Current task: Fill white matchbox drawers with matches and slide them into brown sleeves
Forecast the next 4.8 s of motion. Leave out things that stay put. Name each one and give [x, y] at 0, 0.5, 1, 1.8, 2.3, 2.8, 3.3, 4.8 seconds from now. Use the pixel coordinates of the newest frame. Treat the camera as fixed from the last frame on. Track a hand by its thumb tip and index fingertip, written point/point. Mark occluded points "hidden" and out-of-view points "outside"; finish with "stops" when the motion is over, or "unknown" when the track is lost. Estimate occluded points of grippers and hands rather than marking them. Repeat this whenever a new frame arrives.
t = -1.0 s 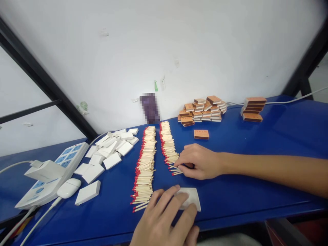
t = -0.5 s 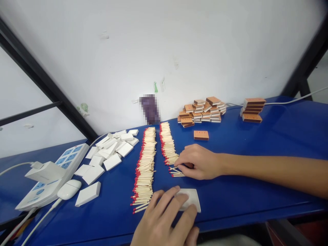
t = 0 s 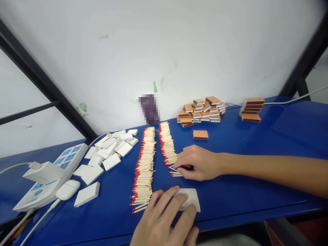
right hand: [180, 170]/[183, 175] [181, 172]/[175, 176] [180, 172]/[173, 174] [181, 173]/[179, 176] [181, 175]/[175, 178] [181, 177]/[176, 175] [181, 176]/[173, 177] [179, 169]/[174, 168]

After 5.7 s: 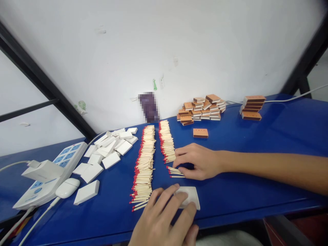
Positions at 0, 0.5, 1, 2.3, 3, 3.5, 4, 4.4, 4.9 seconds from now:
left hand: [191, 216]/[195, 206] [189, 216]/[194, 206] [182, 214]/[188, 209] [182, 214]/[193, 199] [183, 211]/[193, 195] [179, 210]/[192, 198] [180, 210]/[192, 200] [180, 211]/[193, 200] [180, 211]/[193, 202]
right hand: [181, 169]/[176, 172] [182, 172]/[175, 175] [179, 165]/[173, 165] [181, 165]/[182, 170] [179, 165]/[175, 168] [179, 164]/[178, 168] [179, 165]/[179, 170] [179, 166]/[180, 170] [180, 164]/[178, 168]

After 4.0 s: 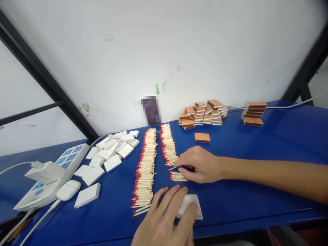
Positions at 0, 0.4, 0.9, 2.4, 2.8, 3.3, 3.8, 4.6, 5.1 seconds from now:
white matchbox drawer: [189, 207] [189, 207] [190, 208] [188, 208] [188, 208] [188, 207] [188, 207] [184, 204] [183, 201]
left hand: [182, 216]/[195, 206] [183, 217]/[195, 207] [183, 217]/[196, 208] [183, 219]/[189, 201] [180, 219]/[174, 193] [179, 218]/[174, 196] [179, 217]/[175, 196] [178, 213]/[173, 198] [177, 210]/[172, 196]
right hand: [182, 170]/[181, 175] [181, 170]/[183, 175] [182, 169]/[180, 173] [180, 171]/[181, 176] [187, 172]/[181, 174] [188, 175]/[181, 174] [183, 174]/[179, 174] [179, 182]/[178, 176] [182, 179]/[189, 178]

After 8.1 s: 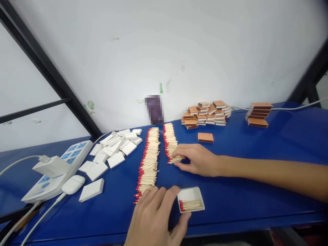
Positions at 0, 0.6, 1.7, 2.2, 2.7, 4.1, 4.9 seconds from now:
right hand: [176, 163]/[174, 161] [180, 164]/[177, 165] [179, 167]/[178, 168] [180, 164]/[181, 167] [180, 164]/[180, 169] [179, 163]/[186, 169] [180, 161]/[182, 166]

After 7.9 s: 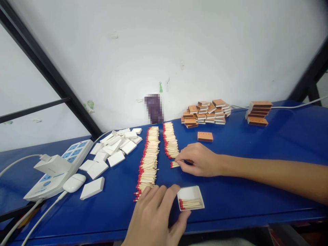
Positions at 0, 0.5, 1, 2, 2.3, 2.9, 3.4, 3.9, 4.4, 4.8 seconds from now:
right hand: [180, 163]/[186, 170] [180, 167]/[186, 173] [181, 165]/[187, 170] [180, 160]/[178, 163] [180, 161]/[180, 165] [181, 163]/[186, 169] [180, 160]/[180, 165] [180, 160]/[175, 162] stops

